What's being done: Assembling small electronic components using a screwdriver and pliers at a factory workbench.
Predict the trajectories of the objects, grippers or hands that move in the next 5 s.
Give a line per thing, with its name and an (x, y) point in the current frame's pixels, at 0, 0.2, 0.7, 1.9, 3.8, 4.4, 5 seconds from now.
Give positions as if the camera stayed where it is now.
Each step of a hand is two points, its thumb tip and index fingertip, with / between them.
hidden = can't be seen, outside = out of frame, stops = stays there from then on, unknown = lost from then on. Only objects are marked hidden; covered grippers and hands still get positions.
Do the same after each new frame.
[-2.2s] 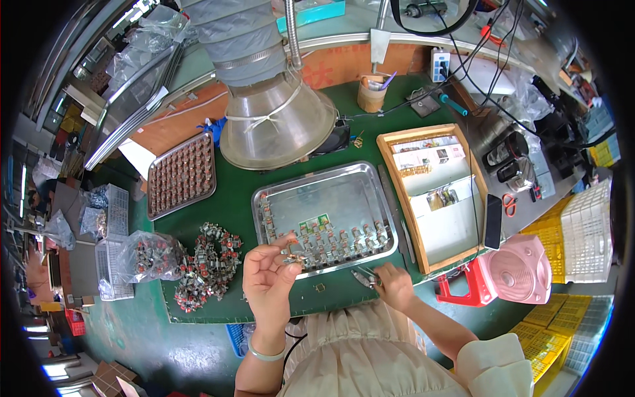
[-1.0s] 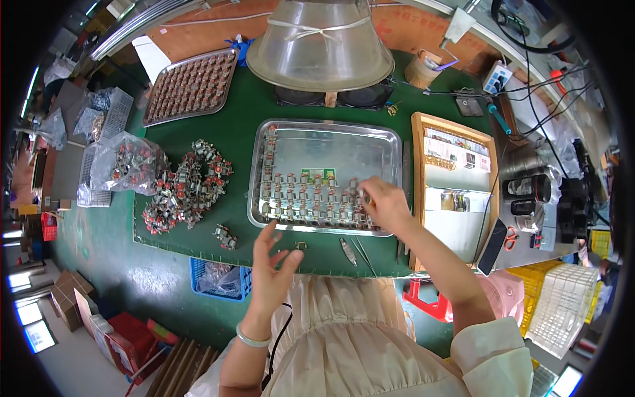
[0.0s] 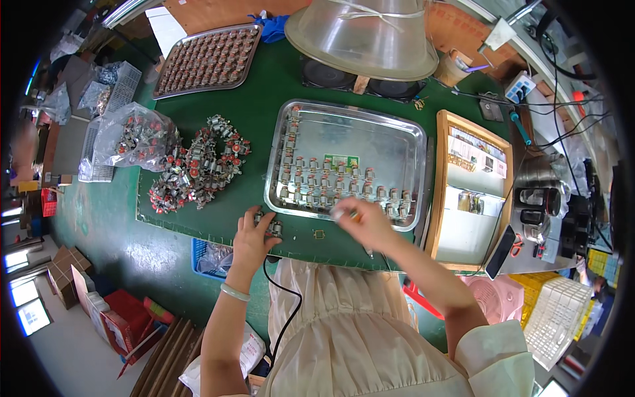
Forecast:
orange-handled screwdriver: (354, 213) (296, 238) (281, 225) (352, 221) (390, 225) (399, 231) (416, 221)
small metal electronic component: hidden hidden (271, 228) (309, 205) (339, 220) (348, 222) (338, 223)
small bunch of metal components: (270, 226) (269, 225) (258, 218) hidden (257, 220) stops
left hand: (274, 241)/(272, 214) (273, 238)/(273, 215) (266, 236)/(269, 215) (292, 216)/(286, 192) (331, 226)/(327, 213) (337, 227)/(333, 214) (321, 233)/(324, 222)
right hand: (338, 218)/(337, 212) (293, 245)/(291, 230) (276, 239)/(284, 227) (325, 220)/(327, 202) (357, 230)/(359, 192) (364, 236)/(375, 186) (380, 227)/(387, 180)

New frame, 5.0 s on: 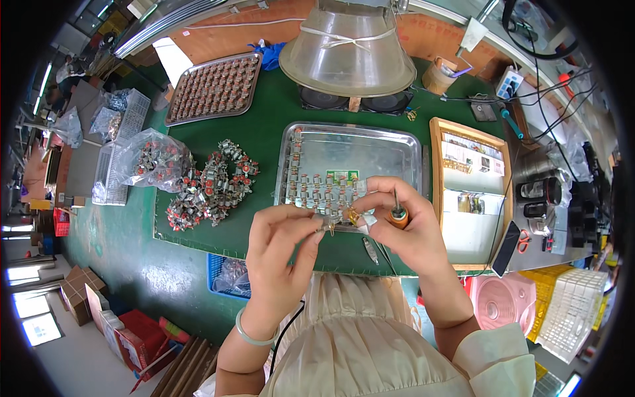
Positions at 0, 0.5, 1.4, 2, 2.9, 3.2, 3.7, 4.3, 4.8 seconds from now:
orange-handled screwdriver: (399, 216) (395, 221) (393, 221) (398, 220) (398, 222) (395, 217) (382, 212) (383, 212) (389, 215)
left hand: (315, 234)/(316, 222) (324, 235)/(328, 223) (324, 234)/(328, 217) (320, 234)/(320, 224) (322, 237)/(325, 226) (325, 236)/(321, 221) (319, 219)/(318, 207) (322, 218)/(322, 209) (325, 221)/(326, 209)
right hand: (366, 225)/(368, 183) (361, 231)/(367, 185) (361, 233)/(365, 183) (363, 232)/(367, 184) (367, 234)/(370, 184) (364, 231)/(361, 186) (348, 221)/(347, 187) (351, 222)/(348, 186) (356, 231)/(355, 185)

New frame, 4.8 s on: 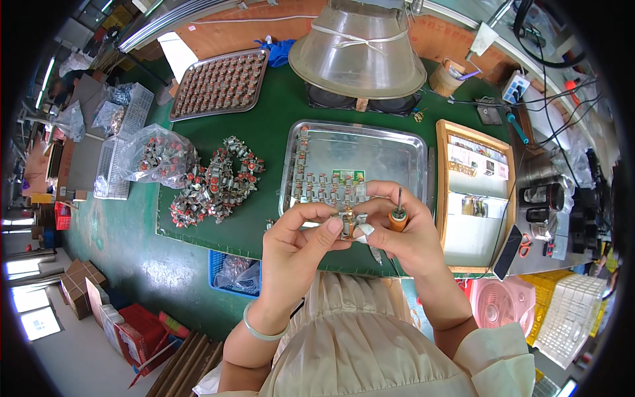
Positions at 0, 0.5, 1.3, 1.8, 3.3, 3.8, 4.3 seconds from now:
orange-handled screwdriver: (398, 218) (390, 242) (397, 261) (398, 240) (394, 243) (387, 231) (380, 228)
small metal pliers: (376, 254) (376, 254) (373, 236) (364, 232) (373, 252) stops
small metal electronic component: (346, 223) (335, 211) (343, 201) (334, 198) (340, 193) (340, 182) (336, 181)
left hand: (336, 223)/(336, 210) (333, 219)/(326, 197) (340, 207)/(338, 184) (329, 206)/(321, 178) (332, 199)/(330, 173) (328, 189)/(332, 166) (327, 189)/(323, 164)
right hand: (365, 233)/(365, 187) (372, 247)/(387, 230) (375, 248)/(390, 235) (370, 248)/(370, 239) (386, 251)/(394, 233) (382, 247)/(392, 214) (380, 241)/(379, 218)

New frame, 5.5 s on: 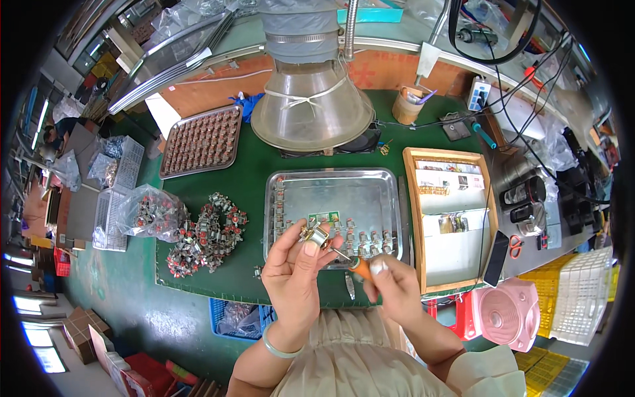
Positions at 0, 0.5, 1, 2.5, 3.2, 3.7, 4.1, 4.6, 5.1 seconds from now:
orange-handled screwdriver: (361, 268) (361, 266) (354, 258) (373, 244) (359, 239) (349, 248) (359, 237) (353, 230) (355, 231)
small metal electronic component: (316, 235) (314, 235) (309, 227) (338, 274) (334, 274) (335, 272) (337, 269) (332, 266) (332, 268)
left hand: (311, 244)/(303, 219) (308, 242)/(300, 217) (300, 237)/(294, 212) (332, 285)/(335, 262) (330, 283)/(332, 263) (332, 279)/(334, 260) stops
right hand: (377, 264)/(367, 271) (370, 263)/(359, 267) (363, 261)/(357, 253) (380, 257)/(388, 207) (366, 248)/(362, 200) (360, 250)/(352, 209) (375, 242)/(370, 198) (376, 233)/(360, 192) (379, 235)/(366, 190)

